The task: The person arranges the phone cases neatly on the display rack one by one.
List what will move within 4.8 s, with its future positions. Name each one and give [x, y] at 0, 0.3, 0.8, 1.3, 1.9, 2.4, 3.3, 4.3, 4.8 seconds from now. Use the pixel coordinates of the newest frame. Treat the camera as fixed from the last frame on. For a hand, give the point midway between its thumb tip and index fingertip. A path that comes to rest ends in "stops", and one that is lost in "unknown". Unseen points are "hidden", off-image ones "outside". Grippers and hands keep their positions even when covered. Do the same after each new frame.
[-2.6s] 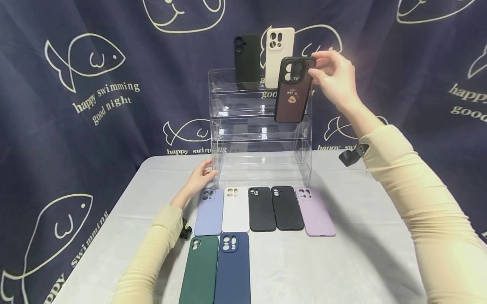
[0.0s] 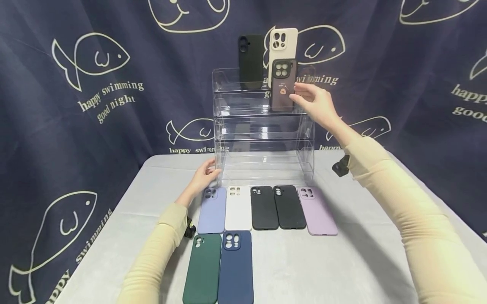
right hand: [298, 88] [301, 97] [302, 117] [289, 143] [278, 173] [261, 198] [240, 240] [254, 245] [260, 249]

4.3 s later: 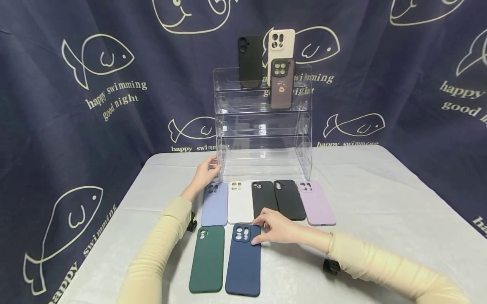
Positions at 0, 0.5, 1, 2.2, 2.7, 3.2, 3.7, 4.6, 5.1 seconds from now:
navy blue phone case: [244, 259] [246, 260] [251, 242] [267, 205] [267, 183] [262, 161] [262, 134] [258, 103] [257, 92]
right hand: [257, 236] [262, 238] [264, 218] [277, 179] [280, 157] [276, 135] [277, 108] [275, 79] [273, 66]

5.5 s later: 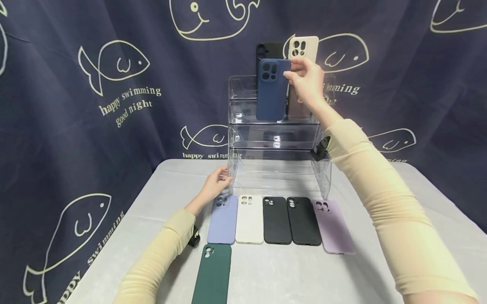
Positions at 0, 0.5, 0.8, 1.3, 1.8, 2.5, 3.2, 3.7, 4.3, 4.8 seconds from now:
right hand: [292, 64] [290, 66] [285, 72] [291, 78] [300, 89] [318, 105] [333, 135] [340, 156] [334, 170] [334, 171]

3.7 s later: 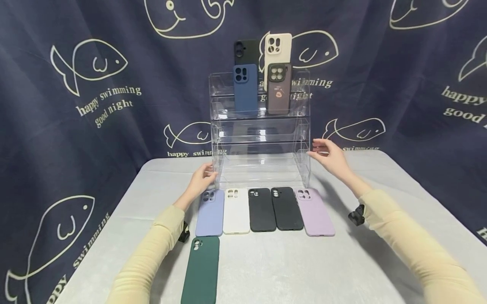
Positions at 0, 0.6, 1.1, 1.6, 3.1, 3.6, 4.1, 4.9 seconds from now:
left hand: [219, 169] [219, 169] [219, 169] [219, 169] [203, 211] [201, 230] [201, 236] [199, 247]
right hand: [316, 146] [312, 160] stops

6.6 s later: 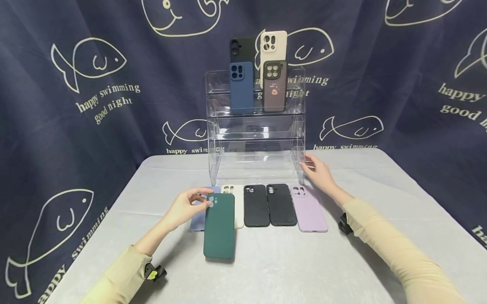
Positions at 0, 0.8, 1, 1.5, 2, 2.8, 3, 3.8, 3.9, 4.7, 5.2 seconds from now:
dark green phone case: [220, 225] [235, 182] [239, 175] [246, 154] [254, 141] [263, 115] [264, 108] [270, 111] stops
left hand: [216, 198] [226, 159] [230, 153] [239, 133] [247, 118] [255, 93] [256, 87] [264, 92] [265, 93] [261, 103] [251, 114]

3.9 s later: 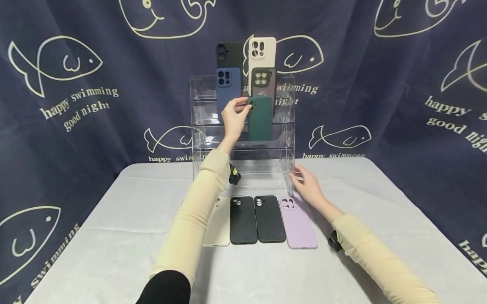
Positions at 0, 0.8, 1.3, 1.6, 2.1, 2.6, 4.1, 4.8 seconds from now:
left hand: [253, 100] [249, 110] [238, 122] [227, 127] [210, 140] [197, 155] [180, 193] [188, 201]

